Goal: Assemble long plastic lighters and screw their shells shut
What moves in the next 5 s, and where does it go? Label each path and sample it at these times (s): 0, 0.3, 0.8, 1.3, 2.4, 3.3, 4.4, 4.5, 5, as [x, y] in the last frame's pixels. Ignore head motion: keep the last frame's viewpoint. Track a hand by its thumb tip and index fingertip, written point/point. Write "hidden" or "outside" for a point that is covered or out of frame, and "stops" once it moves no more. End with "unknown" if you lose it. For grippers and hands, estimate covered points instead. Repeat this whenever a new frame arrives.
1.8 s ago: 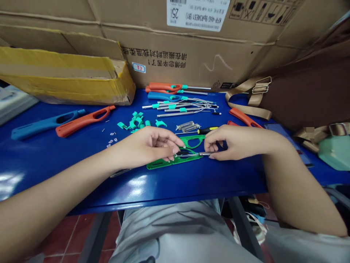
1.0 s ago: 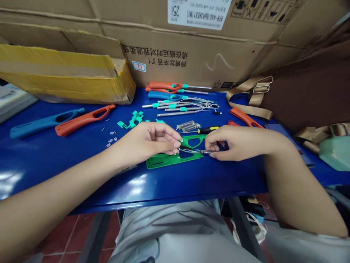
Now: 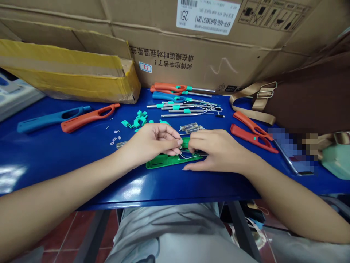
metal nozzle tube with wired igniter: [201, 154] [201, 155] [197, 153] [198, 147] [202, 150] [201, 149] [202, 152] [203, 152] [200, 148]
left hand: [191, 146]/[181, 140] [178, 150]/[182, 143] [176, 150]/[182, 148] [185, 148]/[184, 146] [181, 152]/[183, 151] [185, 145]/[183, 136] [182, 148]/[183, 139] [182, 148]/[183, 139] [185, 146]/[184, 138]
right hand: [185, 168]/[196, 155] [190, 162]/[194, 156] [181, 160]/[187, 153] [190, 146]/[193, 149] [191, 152]/[190, 156] [187, 153]/[191, 150] [199, 154]/[198, 157] [196, 158]/[192, 160] [182, 157]/[184, 152]

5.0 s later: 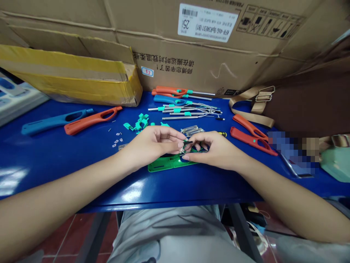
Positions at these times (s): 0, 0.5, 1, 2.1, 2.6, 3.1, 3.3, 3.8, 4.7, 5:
left hand: [187, 148]/[186, 141] [186, 149]/[185, 154] [188, 151]/[188, 152] [183, 146]/[184, 149] [182, 147]/[182, 151] [184, 146]/[183, 151] [184, 147]/[183, 151] [182, 149]/[181, 155] [179, 146]/[184, 147] [179, 146]/[185, 148]
right hand: [183, 159]/[185, 154] [183, 162]/[186, 161] [183, 160]/[185, 159] [184, 153]/[183, 154] [186, 154]/[186, 158] [184, 153]/[191, 160] [182, 155]/[187, 158] [184, 154]/[188, 160] [184, 152]/[184, 159] [182, 154]/[184, 158]

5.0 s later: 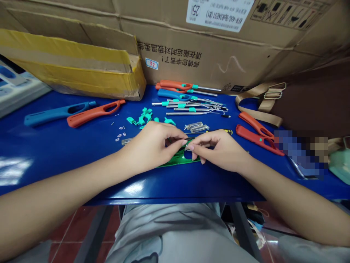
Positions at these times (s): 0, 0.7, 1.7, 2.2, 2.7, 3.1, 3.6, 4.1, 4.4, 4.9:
metal nozzle tube with wired igniter: [207, 150] [206, 149] [206, 164] [218, 166] [208, 163] [206, 162] [206, 162] [207, 161] [207, 158] [208, 156]
left hand: [184, 141]/[190, 144] [185, 146]/[191, 148] [170, 163]/[179, 154] [174, 163]/[178, 156] [178, 163]/[180, 153] [178, 164]/[180, 155] [182, 162]/[183, 153] [183, 152]/[183, 154] stops
right hand: [187, 150]/[189, 155] [184, 156]/[188, 154] [193, 151]/[192, 152] [199, 149]/[200, 152] [191, 151]/[191, 154] [191, 154]/[191, 156] [192, 151]/[192, 154] [191, 149]/[191, 150] [189, 153]/[189, 149] [191, 154]/[187, 154]

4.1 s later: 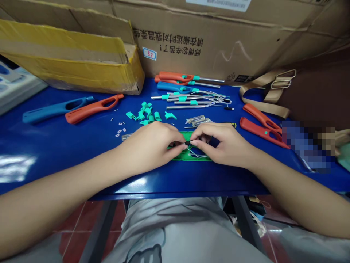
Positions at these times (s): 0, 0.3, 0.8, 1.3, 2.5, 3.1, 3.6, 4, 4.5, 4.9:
metal nozzle tube with wired igniter: [210, 156] [210, 152] [211, 150] [211, 149] [211, 148] [213, 141] [215, 138] [213, 139] stops
left hand: [184, 147]/[185, 149] [184, 145]/[186, 148] [185, 145]/[186, 148] [184, 141]/[186, 143] [187, 143]/[179, 152] [189, 137]/[184, 145] [191, 137]/[187, 144] [190, 137]/[184, 146] [191, 140]/[186, 148] [188, 142]/[187, 147]

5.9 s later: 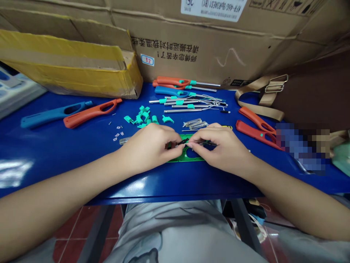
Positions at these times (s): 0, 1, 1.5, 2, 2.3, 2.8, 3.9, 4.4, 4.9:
metal nozzle tube with wired igniter: [209, 145] [207, 152] [205, 154] [206, 156] [205, 156] [206, 157] [205, 158] [205, 159] [209, 160]
left hand: [182, 147]/[178, 152] [179, 149]/[177, 155] [181, 152]/[183, 155] [175, 156]/[179, 149] [173, 157]/[177, 149] [175, 158]/[177, 154] stops
right hand: [190, 145]/[191, 149] [190, 153]/[193, 159] [189, 152]/[189, 149] [191, 151]/[186, 149] [190, 154]/[187, 151] [192, 155]/[186, 154] [190, 152]/[182, 154] [189, 156]/[181, 155] [199, 148]/[197, 150]

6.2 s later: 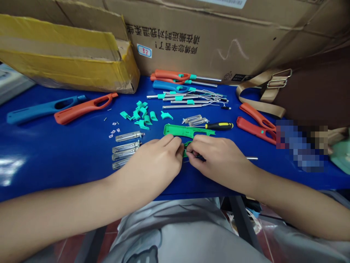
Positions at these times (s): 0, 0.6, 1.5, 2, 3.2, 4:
metal nozzle tube with wired igniter: [215, 157] [215, 157] [216, 155] [215, 155] [212, 154] [210, 148]
left hand: [171, 156]/[174, 157] [172, 156]/[174, 157] [184, 155]/[187, 150] [185, 153]/[187, 153] [185, 153]/[186, 154] [188, 155]/[184, 158]
right hand: [189, 152]/[193, 156] [198, 155]/[196, 159] [208, 157]/[205, 153] [202, 155]/[202, 155] [195, 153]/[190, 155] [196, 150]/[195, 155]

